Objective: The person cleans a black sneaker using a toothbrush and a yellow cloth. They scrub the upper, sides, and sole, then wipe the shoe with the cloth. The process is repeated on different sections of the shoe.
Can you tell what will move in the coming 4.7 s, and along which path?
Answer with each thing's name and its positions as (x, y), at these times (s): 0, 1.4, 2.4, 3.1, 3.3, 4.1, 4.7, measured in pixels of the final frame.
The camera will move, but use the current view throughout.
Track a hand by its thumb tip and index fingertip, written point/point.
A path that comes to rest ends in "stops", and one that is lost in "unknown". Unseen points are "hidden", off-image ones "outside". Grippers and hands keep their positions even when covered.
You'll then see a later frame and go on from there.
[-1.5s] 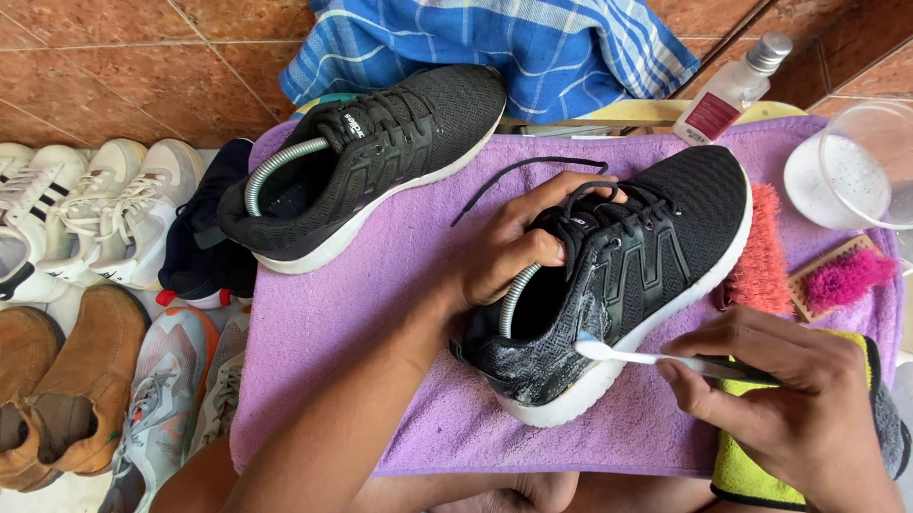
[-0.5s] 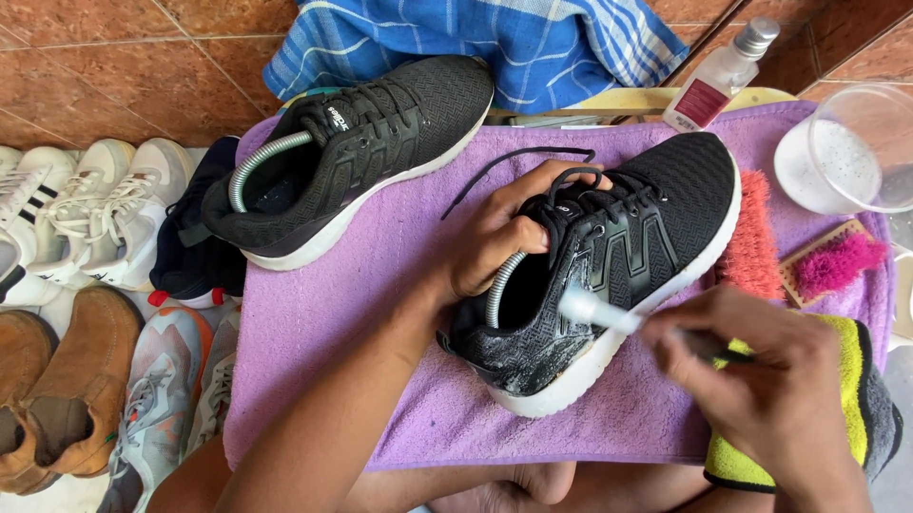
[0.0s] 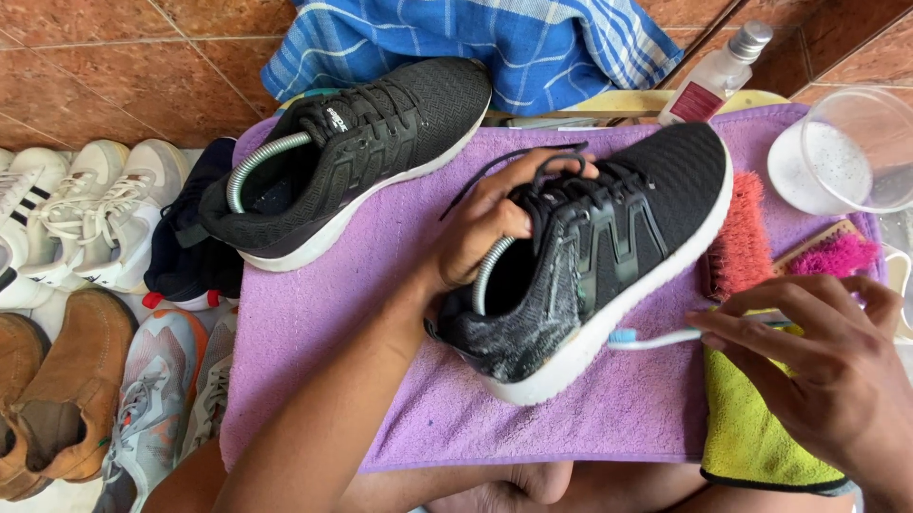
black sneaker with white sole: (591, 259) (592, 245) (600, 244) (604, 233) (606, 233) (594, 259) (586, 254)
white and blue toothbrush: (696, 333) (730, 341) (730, 341) (730, 341) (730, 341) (730, 341) (722, 344)
yellow and grey cloth: (773, 416) (806, 420) (532, 407) (614, 302) (598, 325) (808, 443) (805, 438)
right hand: (712, 339)/(690, 315) (827, 381)/(847, 324) (521, 451)/(479, 424) (576, 362)/(566, 282) (550, 405)/(526, 324) (796, 422)/(808, 387) (704, 363)/(704, 336)

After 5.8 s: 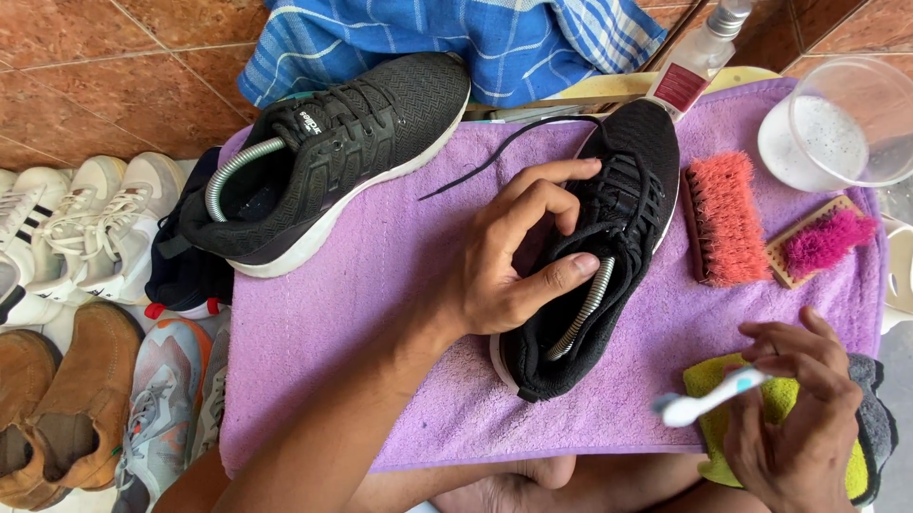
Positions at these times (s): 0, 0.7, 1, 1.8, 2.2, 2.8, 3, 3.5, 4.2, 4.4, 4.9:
white and blue toothbrush: (735, 386) (651, 379) (654, 378) (635, 386) (618, 389) (649, 375) (615, 380) (669, 375) (619, 386) (671, 388) (625, 384)
left hand: (586, 263)/(568, 238) (604, 311)/(623, 225) stops
right hand: (737, 377)/(751, 370) (634, 386)/(692, 363) (633, 389)/(693, 368) (630, 390)/(686, 368) (610, 394)/(671, 381) (639, 378)/(696, 370) (603, 387)/(669, 370) (638, 375)/(704, 370) (587, 390)/(644, 378) (634, 376)/(686, 377) (581, 404)/(652, 371)

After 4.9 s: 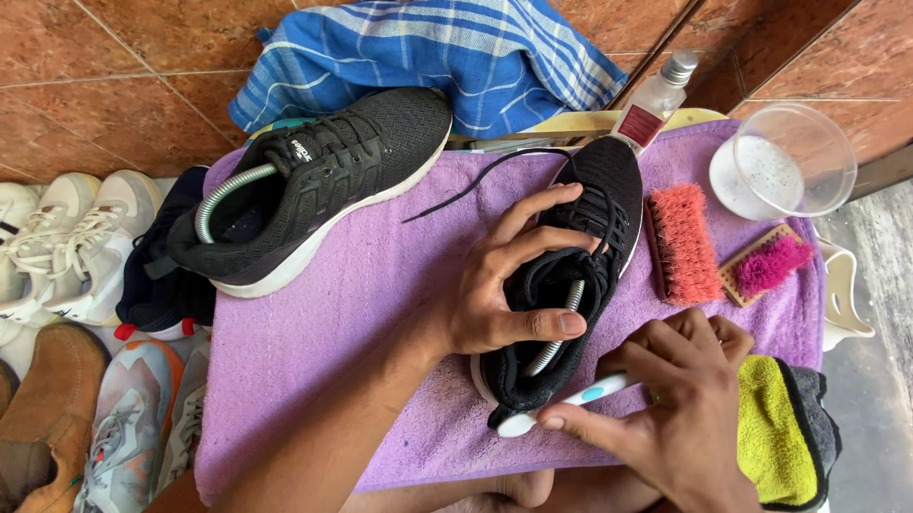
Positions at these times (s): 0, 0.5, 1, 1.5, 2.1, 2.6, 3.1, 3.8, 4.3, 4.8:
white and blue toothbrush: (592, 392) (610, 369) (649, 354) (646, 314) (652, 295) (644, 297) (609, 360) (611, 352) (613, 353) (650, 341)
left hand: (575, 326)/(590, 248) (576, 323)/(592, 248) (553, 300)/(591, 240) (526, 291)/(571, 244) (523, 289)/(566, 246) (523, 288)/(566, 244) (528, 290)/(570, 246) stops
right hand: (556, 416)/(621, 384) (569, 388)/(636, 371) (608, 365)/(665, 346) (608, 333)/(660, 304) (609, 333)/(650, 298) (612, 330)/(649, 296) (571, 380)/(610, 363) (583, 370)/(615, 350) (584, 366)/(616, 353) (610, 357)/(660, 334)

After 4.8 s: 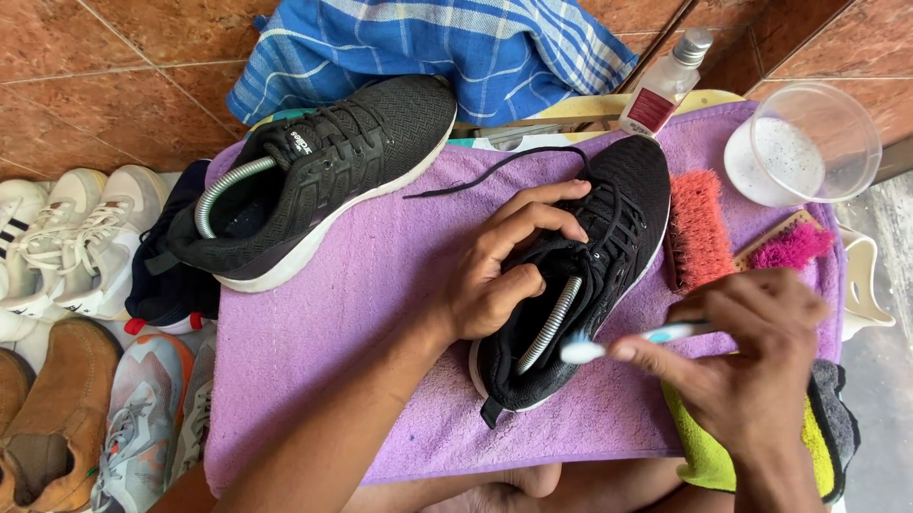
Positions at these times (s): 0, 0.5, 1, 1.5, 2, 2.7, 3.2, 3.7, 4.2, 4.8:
white and blue toothbrush: (659, 335) (656, 324) (692, 299) (681, 272) (647, 294) (649, 310) (616, 369) (636, 352) (675, 342) (698, 333)
left hand: (534, 285)/(579, 243) (534, 285)/(581, 243) (535, 281)/(580, 241) (536, 282)/(582, 243) (539, 282)/(584, 242) (536, 282)/(581, 243) (536, 282)/(582, 242) (535, 280)/(581, 242) (528, 254)/(544, 216) (521, 259)/(547, 218)
right hand: (618, 352)/(670, 328) (621, 340)/(666, 315) (646, 316)/(703, 291) (650, 306)/(709, 255) (624, 326)/(673, 268) (612, 340)/(658, 319) (596, 389)/(626, 369) (602, 373)/(643, 354) (646, 350)/(689, 327) (748, 451)/(794, 452)

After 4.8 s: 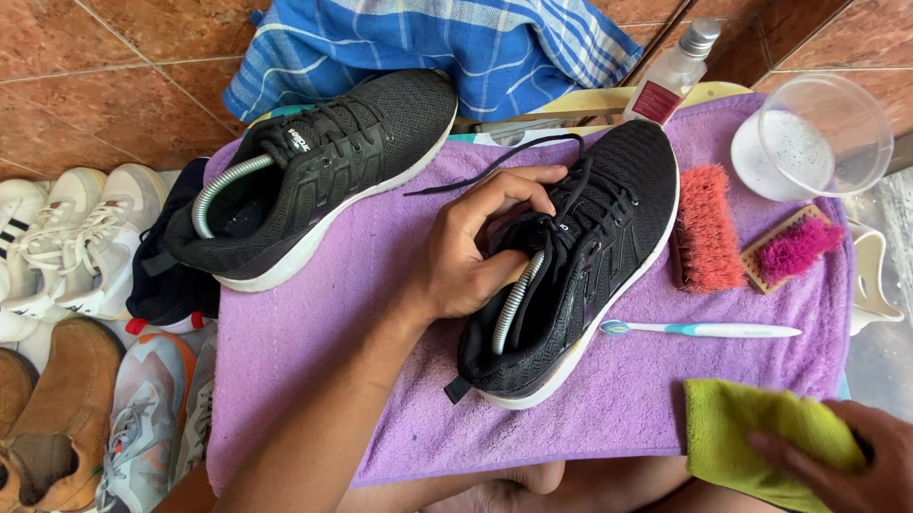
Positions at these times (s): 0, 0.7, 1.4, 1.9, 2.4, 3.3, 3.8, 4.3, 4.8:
black sneaker with white sole: (578, 264) (582, 243) (586, 251) (579, 252) (589, 251) (560, 240) (553, 254) (571, 261) (582, 267)
yellow and grey cloth: (767, 442) (519, 353) (542, 360) (660, 324) (564, 348) (577, 327) (756, 463) (700, 401) (700, 401)
left hand: (523, 258)/(548, 216) (520, 259)/(552, 218) (526, 263)/(561, 224) (519, 255)/(547, 217) (520, 258)/(551, 223) (505, 205)/(500, 195) (503, 209)/(503, 189) (509, 252)/(531, 190) (511, 227)/(555, 212)
right hand: (753, 449)/(799, 450) (532, 510)/(527, 351) (518, 383)/(533, 383) (686, 373)/(630, 296) (559, 388)/(545, 374) (612, 388)/(568, 390) (724, 480)/(682, 402) (710, 333)/(739, 308) (591, 333)/(632, 265)

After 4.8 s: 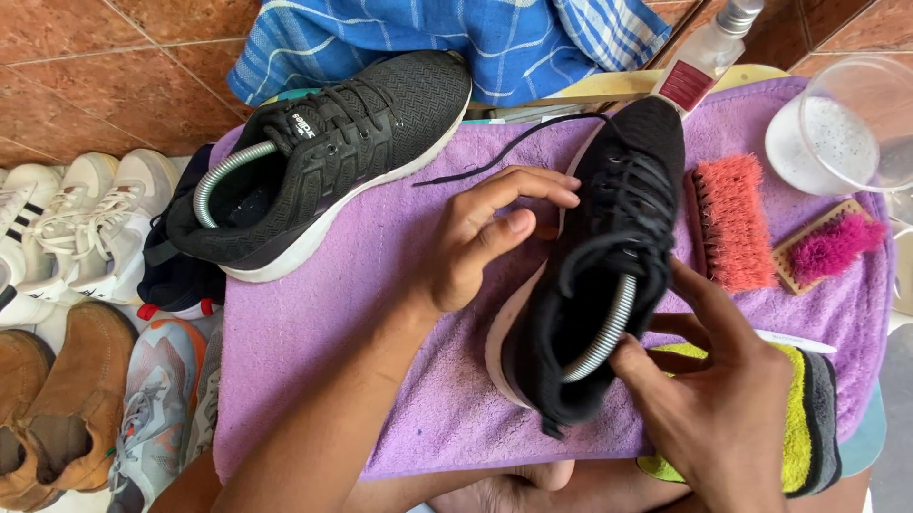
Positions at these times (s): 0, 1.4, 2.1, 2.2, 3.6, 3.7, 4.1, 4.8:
black sneaker with white sole: (599, 259) (541, 249) (559, 239) (559, 238) (584, 216) (584, 215) (590, 217) (580, 219)
left hand: (524, 217)/(571, 200) (525, 243)/(540, 172) (527, 234)/(546, 184) (525, 235)/(545, 184) (627, 208)/(617, 200) (638, 204)/(625, 196) (631, 224)/(614, 214) (622, 211)/(626, 196)
right hand: (606, 329)/(652, 258) (615, 165)/(556, 155) (863, 177)/(783, 208) (876, 165)/(805, 190) (626, 331)/(657, 287) (588, 355)/(610, 298) (551, 345)/(542, 324) (716, 198)/(707, 197)

